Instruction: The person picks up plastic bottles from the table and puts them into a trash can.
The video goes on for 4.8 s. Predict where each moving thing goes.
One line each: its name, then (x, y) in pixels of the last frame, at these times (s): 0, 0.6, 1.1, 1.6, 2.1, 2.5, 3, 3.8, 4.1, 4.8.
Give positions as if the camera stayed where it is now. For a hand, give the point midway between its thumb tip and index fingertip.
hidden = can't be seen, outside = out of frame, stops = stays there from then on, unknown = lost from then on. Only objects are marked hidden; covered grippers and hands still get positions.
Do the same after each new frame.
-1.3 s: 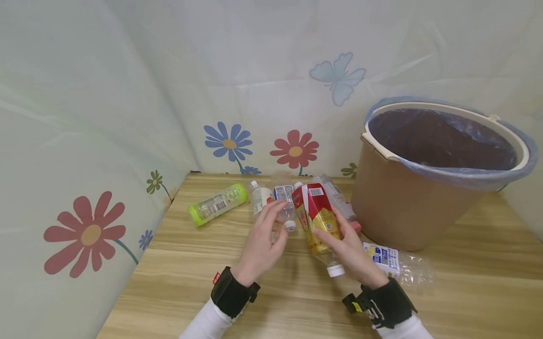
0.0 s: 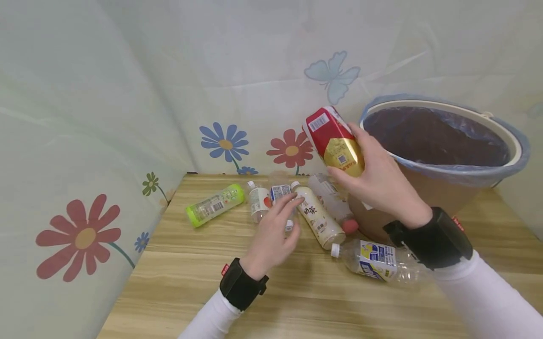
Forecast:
red and gold labeled bottle: (340, 153) (410, 97) (429, 125) hidden hidden hidden hidden hidden hidden hidden
left hand: (304, 209) (333, 215) (349, 216) (337, 217) (314, 214) (299, 218) (293, 222) (262, 203) (246, 192) (233, 195)
right hand: (339, 148) (411, 98) (439, 100) (416, 114) (361, 161) (336, 194) (319, 212) (296, 210) (286, 213) (284, 219)

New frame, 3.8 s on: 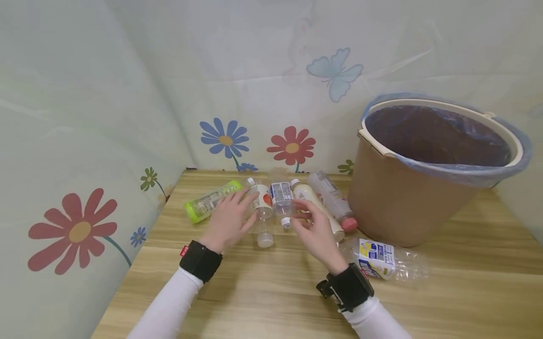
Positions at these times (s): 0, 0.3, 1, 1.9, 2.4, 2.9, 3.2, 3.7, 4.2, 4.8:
green labeled bottle: (213, 201) (213, 201) (221, 197) (221, 202) (256, 183) (278, 191) (286, 195) (300, 200) (307, 204) (321, 209)
left hand: (262, 201) (245, 189) (232, 192) (228, 199) (258, 180) (280, 187) (287, 189) (297, 195) (301, 197) (305, 202)
right hand: (296, 209) (286, 212) (284, 218) (299, 216) (313, 205) (325, 200) (325, 199) (320, 198) (322, 196) (327, 194)

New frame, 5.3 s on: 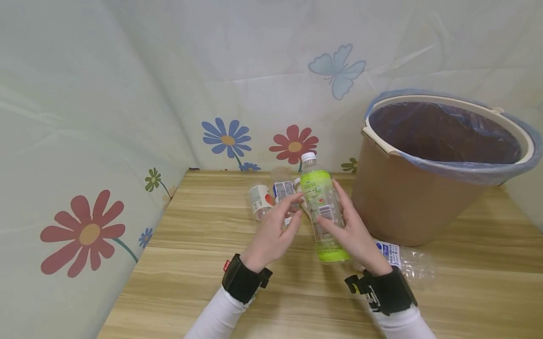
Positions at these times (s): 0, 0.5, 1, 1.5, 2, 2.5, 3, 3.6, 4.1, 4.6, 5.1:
green labeled bottle: (323, 210) (324, 210) (325, 205) (345, 160) (395, 99) (446, 94) (419, 152) stops
left hand: (306, 203) (305, 205) (304, 204) (316, 198) (331, 205) (331, 208) (327, 208) (307, 199) (277, 196) (271, 199) (279, 210)
right hand: (328, 196) (328, 196) (331, 192) (348, 146) (398, 89) (449, 93) (452, 106) (408, 127) (351, 176) (338, 202) (332, 205)

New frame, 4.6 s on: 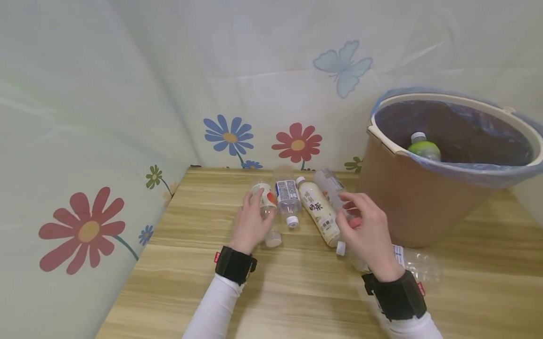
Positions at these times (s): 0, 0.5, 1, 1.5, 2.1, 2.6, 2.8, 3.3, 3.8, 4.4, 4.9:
clear bottle with white and red label: (268, 206) (268, 207) (257, 203) (247, 209) (246, 212) (248, 212) (256, 205) (289, 201) (307, 208) (322, 211) (328, 211)
left hand: (273, 198) (281, 209) (264, 209) (249, 206) (261, 208) (259, 206) (265, 197) (294, 190) (304, 194) (309, 197) (312, 202)
right hand: (341, 202) (336, 205) (337, 205) (336, 206) (333, 207) (333, 207) (333, 207) (330, 205) stops

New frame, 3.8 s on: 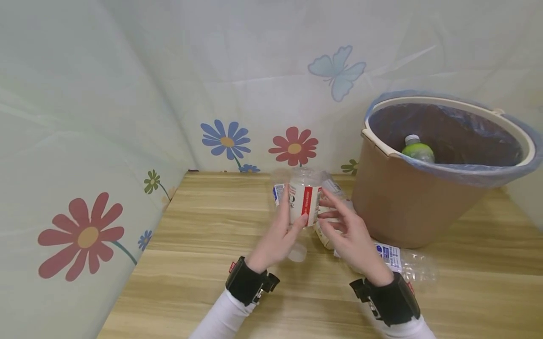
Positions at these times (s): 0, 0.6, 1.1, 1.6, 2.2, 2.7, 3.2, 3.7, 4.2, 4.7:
clear bottle with white and red label: (303, 210) (318, 212) (323, 212) (323, 209) (327, 194) (360, 124) (419, 84) (408, 139) stops
left hand: (301, 196) (306, 200) (309, 204) (302, 203) (301, 197) (320, 194) (320, 197) (315, 198) (297, 185) (286, 188)
right hand: (323, 204) (324, 204) (323, 206) (323, 205) (329, 192) (363, 128) (421, 88) (429, 98) (387, 141) (352, 193)

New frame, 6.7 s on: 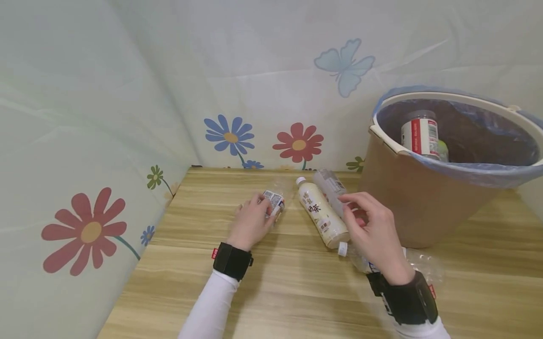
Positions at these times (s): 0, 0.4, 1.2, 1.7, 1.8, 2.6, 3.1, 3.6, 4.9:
clear bottle with blue label: (273, 202) (272, 211) (276, 214) (277, 214) (277, 214) (294, 196) (307, 200) (315, 200) (327, 203)
left hand: (276, 215) (273, 216) (285, 209) (284, 210) (284, 209) (295, 189) (305, 188) (307, 190) (301, 193)
right hand: (345, 203) (345, 203) (340, 204) (337, 205) (337, 205) (336, 204) (324, 201) (327, 199) (332, 199)

